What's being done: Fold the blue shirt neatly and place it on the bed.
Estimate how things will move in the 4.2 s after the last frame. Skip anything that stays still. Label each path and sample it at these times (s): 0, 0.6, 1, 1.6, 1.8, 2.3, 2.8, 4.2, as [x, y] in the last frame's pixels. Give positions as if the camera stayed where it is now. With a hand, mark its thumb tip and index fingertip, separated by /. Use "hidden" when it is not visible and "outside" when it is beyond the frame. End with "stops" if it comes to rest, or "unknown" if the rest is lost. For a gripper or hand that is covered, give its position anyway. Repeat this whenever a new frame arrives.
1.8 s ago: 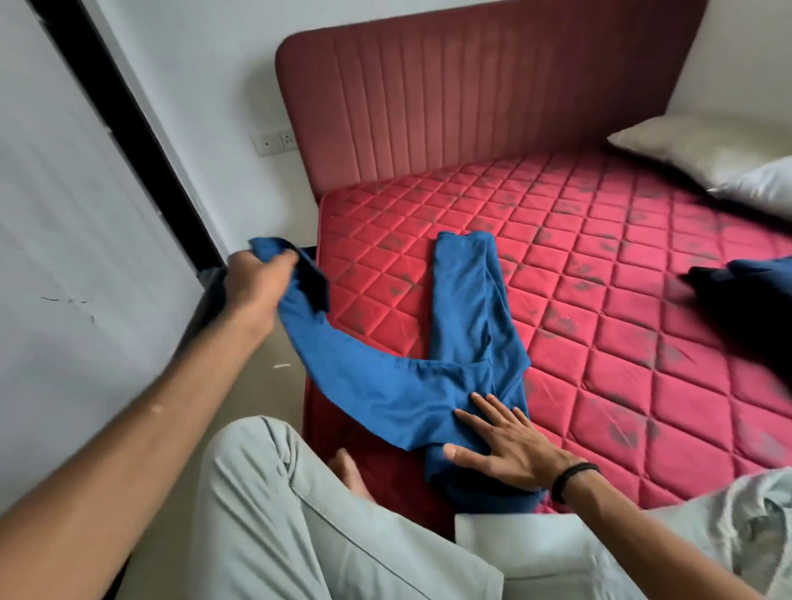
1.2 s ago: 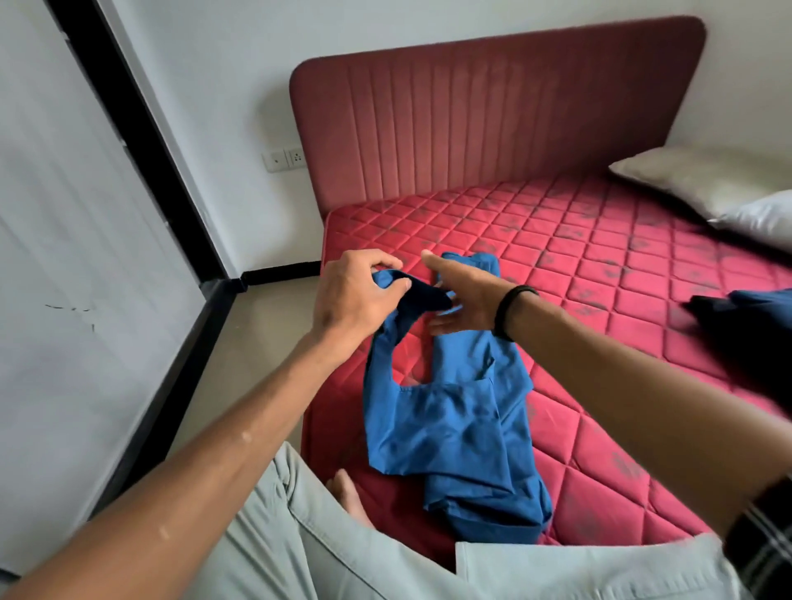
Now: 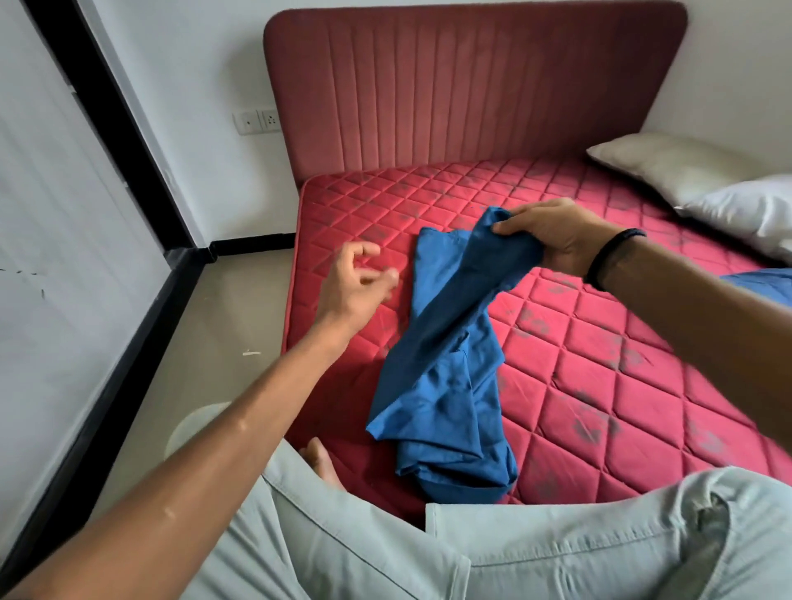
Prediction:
blue button-up shirt: [452, 365] [461, 374] [461, 372] [469, 379] [464, 362] [452, 366] [456, 342] [450, 353]
left hand: [401, 290]/[384, 267] [440, 472]/[427, 424] [460, 441]/[461, 435] [517, 312]/[474, 258] [453, 238]/[444, 207] [289, 221]/[295, 231] [415, 171]/[417, 181] [430, 259]/[426, 266]
right hand: [500, 235]/[507, 227] [609, 228]/[618, 224] [597, 214]/[611, 215] [550, 206]/[552, 193] [468, 181]/[467, 185] [386, 436]/[401, 394] [439, 405]/[434, 398] [477, 415]/[473, 396]

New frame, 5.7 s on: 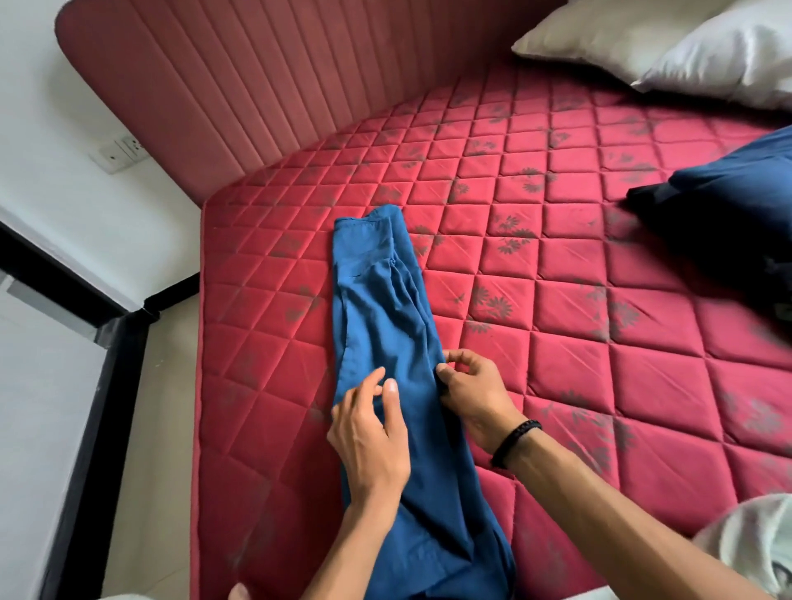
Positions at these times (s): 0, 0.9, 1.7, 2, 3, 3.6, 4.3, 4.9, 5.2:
blue button-up shirt: [415, 402] [396, 421] [395, 420] [387, 447] [446, 578] [416, 436] [423, 400] [414, 457] [436, 544]
left hand: [384, 383]/[383, 372] [351, 412]/[347, 426] [388, 507]/[352, 485] [383, 535]/[373, 505] [420, 492]/[393, 430] [372, 378]/[360, 352] [361, 291]/[354, 293] [349, 347]/[341, 316] [356, 433]/[353, 420]
right hand: [435, 366]/[433, 367] [424, 383]/[450, 384] [441, 506]/[481, 460] [444, 524]/[460, 463] [368, 507]/[382, 467] [400, 358]/[401, 322] [396, 289]/[407, 261] [417, 325]/[396, 286] [436, 401]/[390, 343]

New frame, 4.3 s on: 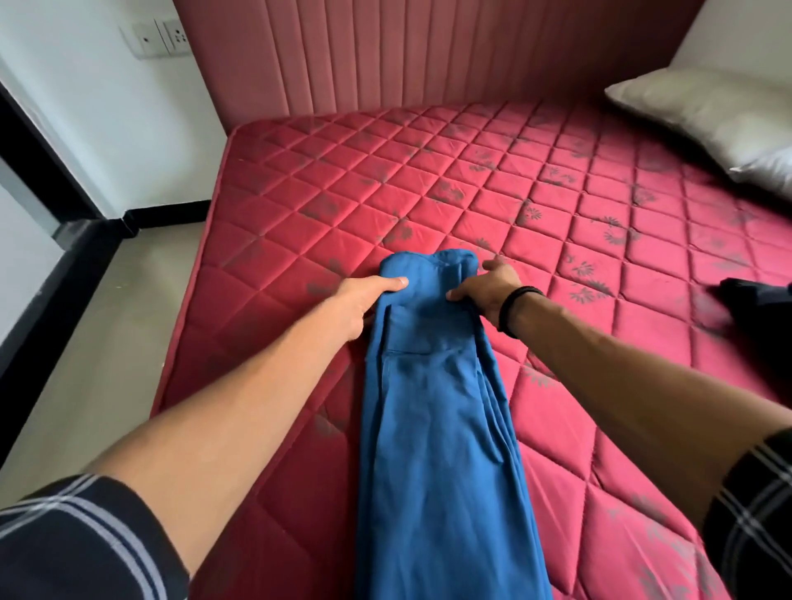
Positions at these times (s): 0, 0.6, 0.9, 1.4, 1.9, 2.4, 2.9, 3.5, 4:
blue button-up shirt: [443, 439] [453, 532] outside outside outside outside outside outside outside
left hand: [412, 291]/[401, 290] [419, 368]/[407, 320] [390, 479]/[392, 463] [404, 599]/[427, 577] [410, 513]/[386, 477] [430, 433]/[414, 382] [421, 553]/[406, 467] outside/[380, 562] outside
right hand: [448, 300]/[465, 272] [502, 363]/[486, 306] [508, 471]/[470, 378] [539, 590]/[500, 568] [491, 482]/[473, 461] [412, 455]/[422, 385] [424, 531]/[427, 444] outside/[514, 551] outside

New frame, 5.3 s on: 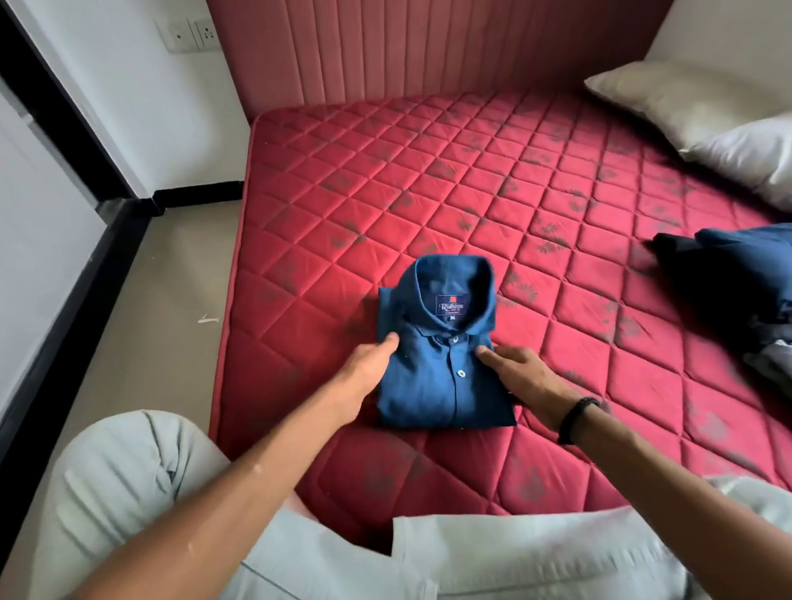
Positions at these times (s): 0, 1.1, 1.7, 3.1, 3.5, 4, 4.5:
blue button-up shirt: [443, 353] [437, 334] [429, 345] [417, 345] [437, 349] [469, 335] [767, 306]
left hand: [409, 336]/[411, 357] [391, 285]/[389, 290] [410, 298]/[401, 279] [295, 300]/[303, 315] [398, 322]/[377, 338] [451, 301]/[431, 315] [772, 270]/[745, 277]
right hand: [468, 342]/[471, 371] [470, 289]/[470, 293] [444, 312]/[458, 281] [424, 335]/[436, 302] [454, 312]/[480, 324] [488, 306]/[503, 315] outside

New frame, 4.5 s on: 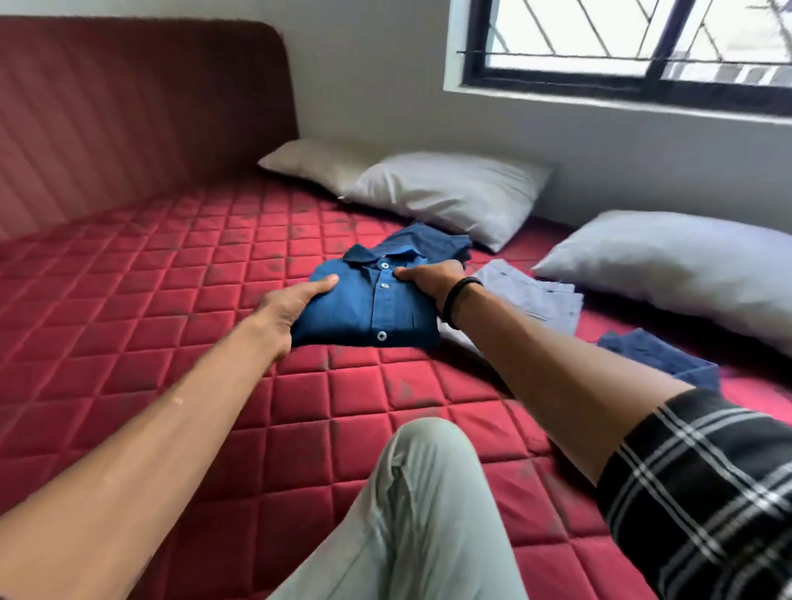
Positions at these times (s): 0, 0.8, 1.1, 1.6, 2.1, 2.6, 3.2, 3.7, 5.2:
blue button-up shirt: [368, 303] [656, 307] [673, 377] [647, 397] [658, 400] [583, 334] [61, 364] outside hidden
stack of folded navy and purple shirts: [658, 361] [658, 361] [658, 361] [658, 361] [701, 454] [603, 432] [60, 475] outside hidden
stack of folded dark blue and black pants: [427, 244] [427, 244] [427, 244] [427, 244] [427, 244] [427, 244] [427, 244] hidden [405, 269]
left hand: [347, 283]/[344, 291] [622, 316]/[608, 283] [646, 375]/[599, 328] [613, 392]/[575, 388] [637, 402]/[613, 415] [539, 344]/[541, 354] outside/[1, 426] outside [375, 265]/[345, 283]
right hand: [391, 273]/[413, 272] [704, 287]/[711, 286] [715, 358]/[726, 358] [689, 395]/[705, 412] [687, 374]/[638, 387] [597, 295]/[560, 306] [41, 356]/[30, 372] outside [406, 264]/[434, 288]

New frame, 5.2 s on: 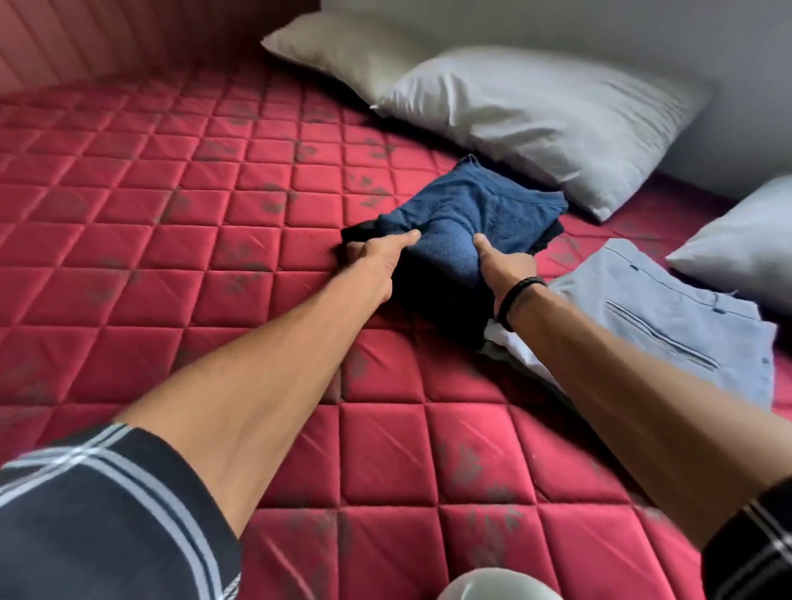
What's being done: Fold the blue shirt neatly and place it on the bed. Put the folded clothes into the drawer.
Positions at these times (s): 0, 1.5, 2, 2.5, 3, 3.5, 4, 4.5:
stack of folded dark blue and black pants: [460, 235] outside outside outside outside outside hidden hidden
folded light grey trousers stack: [662, 328] [677, 356] [623, 351] [450, 384] [250, 555] hidden hidden hidden
left hand: [420, 229]/[367, 246] [438, 383]/[422, 382] [543, 330]/[494, 310] [352, 465]/[324, 444] outside unknown
right hand: [469, 231]/[497, 267] [542, 340]/[596, 308] [665, 401]/[693, 415] [509, 452]/[545, 419] [157, 598]/[194, 449] unknown

